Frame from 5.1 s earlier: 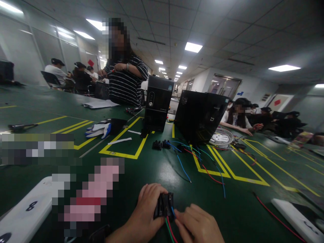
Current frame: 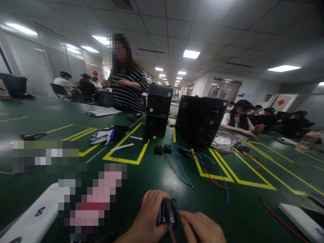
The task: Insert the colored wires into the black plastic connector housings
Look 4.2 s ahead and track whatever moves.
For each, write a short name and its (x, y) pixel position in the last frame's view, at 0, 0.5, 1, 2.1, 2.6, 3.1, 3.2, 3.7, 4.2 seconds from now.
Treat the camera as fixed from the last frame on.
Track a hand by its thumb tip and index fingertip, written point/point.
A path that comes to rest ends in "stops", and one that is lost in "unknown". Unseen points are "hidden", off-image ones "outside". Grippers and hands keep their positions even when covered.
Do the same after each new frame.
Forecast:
blue wire: hidden hidden (246, 184) hidden hidden hidden hidden hidden (172, 151)
left hand: (166, 224)/(171, 205) (167, 221)/(170, 204) (164, 224)/(169, 204) (163, 220)/(168, 203) (165, 219)/(168, 203) (166, 212)/(169, 202) (166, 211)/(169, 202) (164, 208)/(168, 202) (166, 227)/(169, 204)

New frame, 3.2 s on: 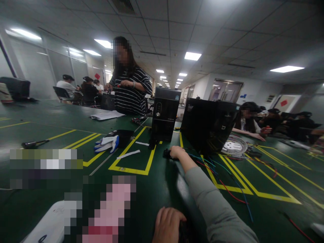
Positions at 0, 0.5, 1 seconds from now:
black plastic connector housing: (185, 232) (185, 232) (186, 239)
left hand: (182, 233)/(185, 222) (180, 230)/(184, 223) outside/(186, 226)
right hand: (169, 154)/(171, 152) (169, 151)/(171, 150) (182, 203)/(179, 206)

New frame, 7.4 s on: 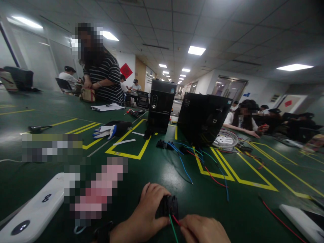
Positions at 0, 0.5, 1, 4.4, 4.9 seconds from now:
red wire: hidden hidden (249, 192) (178, 163) (178, 163)
green wire: (174, 229) (174, 229) (174, 229) (169, 219) (171, 217)

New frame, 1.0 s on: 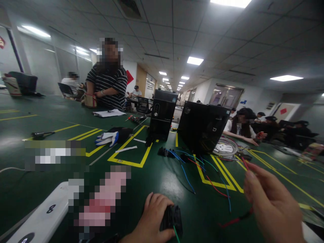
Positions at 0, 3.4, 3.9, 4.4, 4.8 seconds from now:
red wire: (251, 202) (180, 172) stops
green wire: (177, 235) (173, 232) (175, 229) (177, 227) (171, 225)
left hand: (171, 236)/(175, 210) (170, 228)/(170, 210) (171, 231)/(171, 211) (171, 231)/(172, 212) (170, 227)/(171, 211)
right hand: (243, 173)/(241, 165) (175, 219)/(176, 222) unknown

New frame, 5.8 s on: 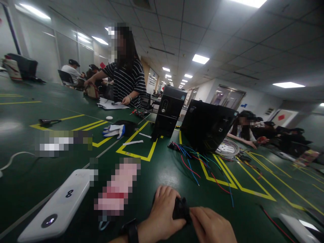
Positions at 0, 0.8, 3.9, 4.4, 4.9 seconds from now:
right hand: (195, 215)/(189, 216) (193, 218)/(189, 223) unknown

